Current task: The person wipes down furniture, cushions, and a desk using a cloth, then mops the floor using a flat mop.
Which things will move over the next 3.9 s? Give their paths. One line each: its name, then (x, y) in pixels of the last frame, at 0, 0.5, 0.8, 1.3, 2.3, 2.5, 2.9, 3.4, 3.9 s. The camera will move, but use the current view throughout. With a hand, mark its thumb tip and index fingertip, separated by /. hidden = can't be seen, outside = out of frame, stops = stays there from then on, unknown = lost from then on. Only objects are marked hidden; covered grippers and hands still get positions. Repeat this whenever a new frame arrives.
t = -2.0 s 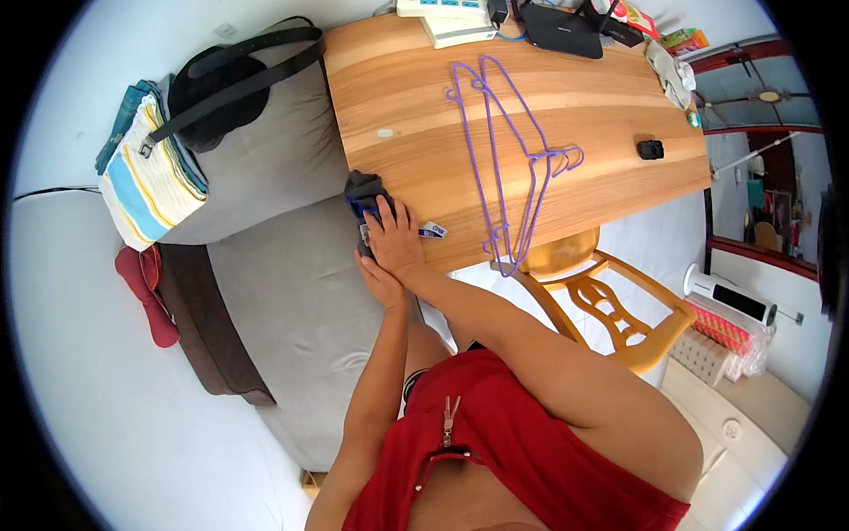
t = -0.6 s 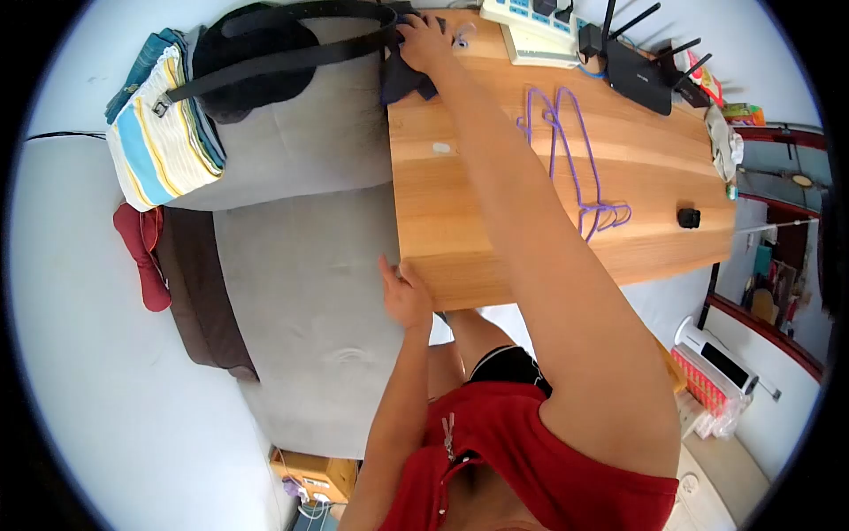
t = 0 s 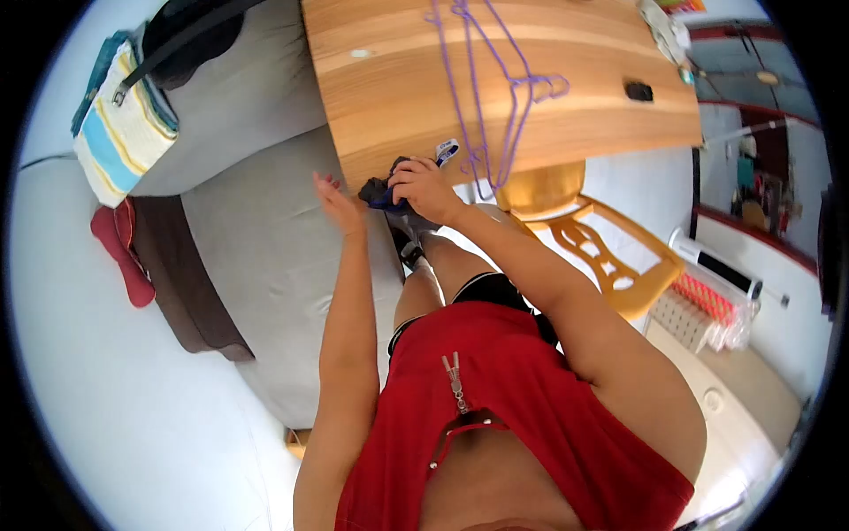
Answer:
dark gray cloth with blue trim: (391, 191) (379, 187) (444, 258) (576, 306) (668, 328) (697, 319) (717, 211) (718, 135) (683, 110)
left hand: (321, 183)/(319, 171) (319, 300)/(320, 285) (303, 310)/(304, 299) (394, 276)/(391, 259) (668, 366)/(690, 353) (688, 345)/(710, 332) (726, 232)/(736, 218) (733, 156)/(740, 143) (704, 127)/(708, 103)
right hand: (403, 195)/(400, 201) (396, 211)/(393, 209) (468, 287)/(464, 288) (595, 331)/(599, 326) (682, 346)/(685, 335) (712, 358)/(716, 333) (672, 306)/(673, 297) (675, 293)/(674, 289) (713, 224)/(711, 220)

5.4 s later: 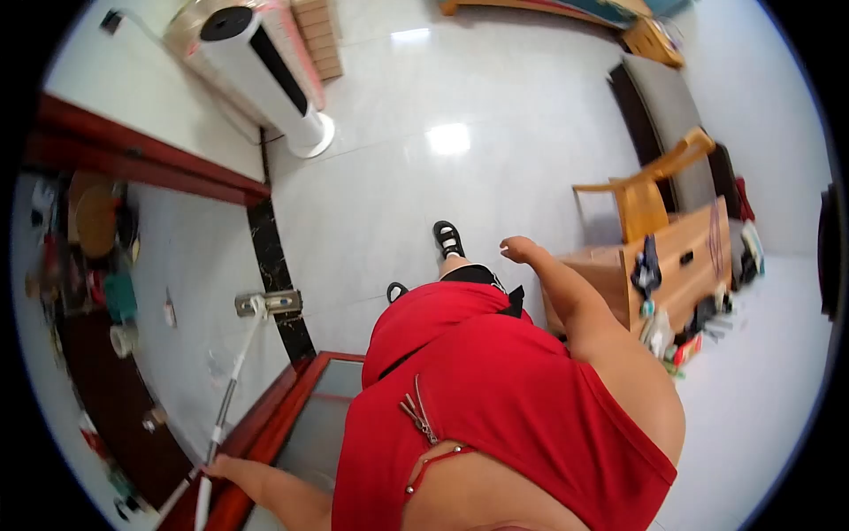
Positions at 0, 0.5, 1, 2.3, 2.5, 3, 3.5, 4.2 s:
flat mop with white and silver handle: (231, 388) (197, 301) (439, 141) (556, 143) (541, 122) (598, 182) (608, 152) (629, 153)
left hand: (193, 464)/(194, 459) (146, 273)/(160, 280) (557, 67)/(541, 81) (582, 159)/(586, 159) (558, 129)/(563, 129) (627, 224)/(630, 226) (629, 165)/(632, 166) (657, 162)/(661, 163)
right hand: (500, 254)/(500, 247) (483, 214)/(479, 202) (708, 124)/(725, 113) (604, 185)/(616, 177) (584, 150)/(595, 147) (691, 224)/(697, 227) (669, 173)/(674, 178) (702, 163)/(705, 164)

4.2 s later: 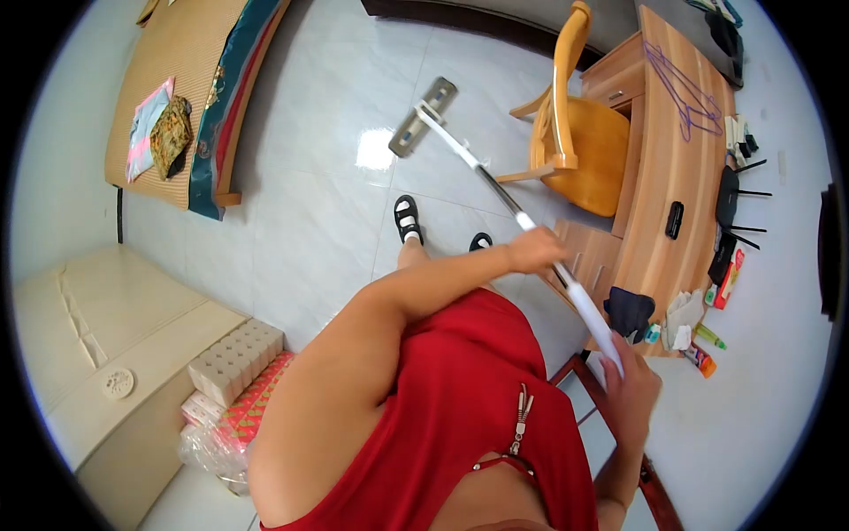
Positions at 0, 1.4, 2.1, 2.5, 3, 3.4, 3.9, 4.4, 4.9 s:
flat mop with white and silver handle: (507, 199) (336, 80) (418, 123) (392, 123) (296, 143) (341, 121) (332, 56) outside outside
left hand: (550, 263)/(556, 261) (401, 90)/(393, 91) (494, 168)/(512, 157) (473, 163)/(484, 150) (361, 157)/(362, 150) (420, 150)/(431, 141) (395, 92)/(405, 80) (359, 22)/(362, 14) outside
right hand: (605, 362)/(618, 336) (407, 140)/(391, 129) (599, 282)/(595, 224) (533, 253)/(530, 186) (370, 176)/(360, 155) (451, 188)/(444, 134) (386, 102)/(384, 63) outside outside

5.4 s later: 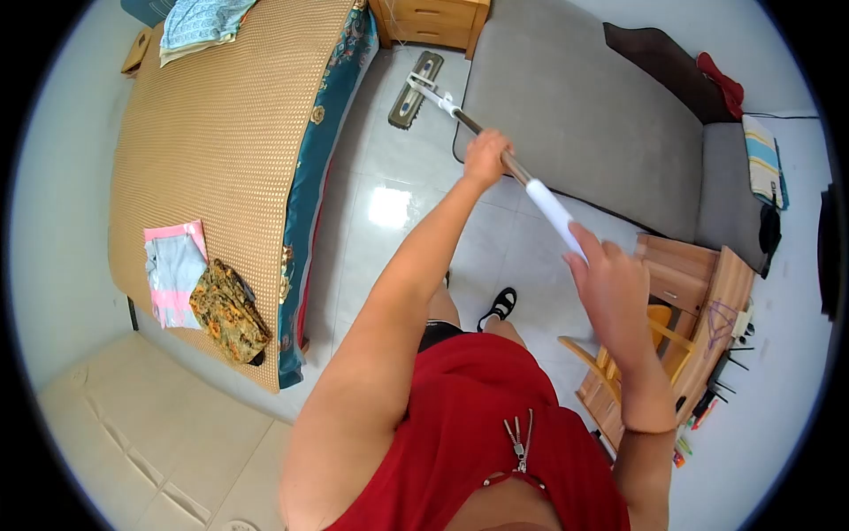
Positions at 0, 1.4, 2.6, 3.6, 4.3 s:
flat mop with white and silver handle: (478, 130) (543, 306) (475, 170) (459, 196) (468, 199)
left hand: (506, 157)/(507, 151) (564, 326)/(563, 323) (476, 183)/(480, 180) (476, 226)/(481, 220) (477, 219)/(483, 215)
right hand: (571, 259)/(577, 229) (651, 419)/(652, 401) (519, 289)/(536, 260) (512, 311)/(518, 290) (515, 303)/(519, 287)

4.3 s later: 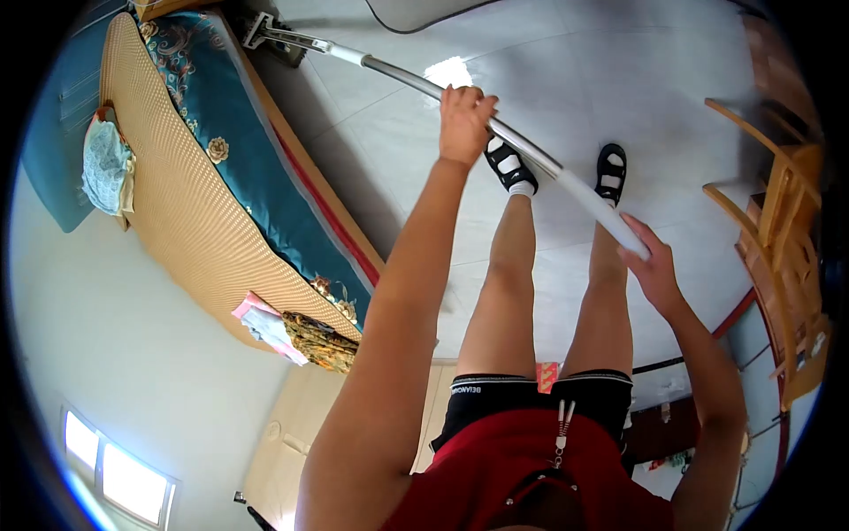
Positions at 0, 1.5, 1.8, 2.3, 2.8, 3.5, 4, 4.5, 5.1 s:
flat mop with white and silver handle: (447, 96) (418, 84) (457, 178) (493, 289) (475, 325) (523, 434) (563, 452) (623, 464) (540, 483)
left hand: (493, 112)/(497, 100) (450, 77)/(449, 72) (498, 154)/(498, 150) (537, 243)/(538, 239) (534, 254)/(515, 250) (585, 365)/(568, 364) (617, 396)/(605, 388) (700, 462)/(699, 446) (571, 449)/(561, 443)
right hand: (625, 252)/(624, 214) (716, 203)/(676, 155) (761, 299)/(735, 271) (735, 392)/(717, 367) (722, 444)/(707, 417) unknown

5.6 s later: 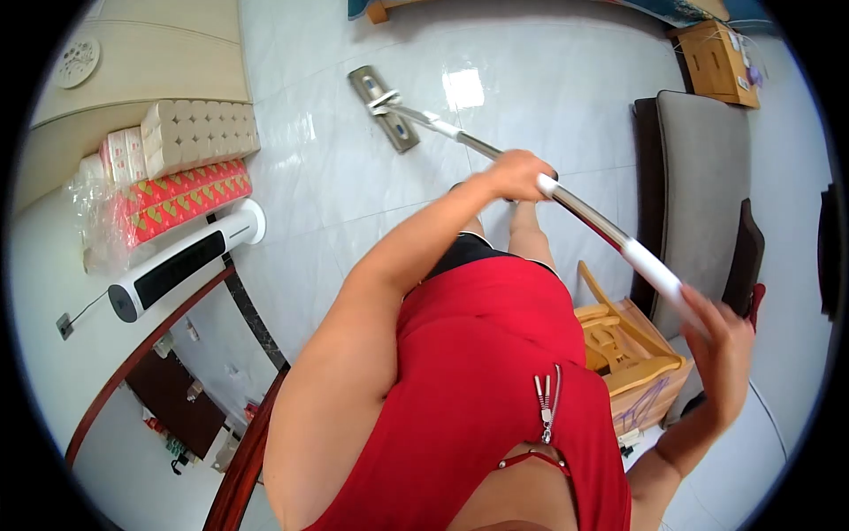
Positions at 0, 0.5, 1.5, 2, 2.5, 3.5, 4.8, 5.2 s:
flat mop with white and silver handle: (515, 165) (576, 238) (592, 356) (617, 357) (533, 352) (459, 271) (371, 34) (331, 8)
left hand: (551, 202)/(540, 189) (600, 286)/(596, 270) (587, 356)/(592, 351) (607, 365)/(613, 359) (545, 370)/(545, 362) (489, 279)/(489, 275) (446, 77)/(442, 72) (389, 46)/(392, 46)
right hand: (688, 331)/(691, 286) (673, 457)/(689, 417) (611, 488)/(628, 472) (593, 466)/(613, 451) (548, 518)/(566, 494) (471, 453)/(483, 436) (585, 127)/(549, 51) outside

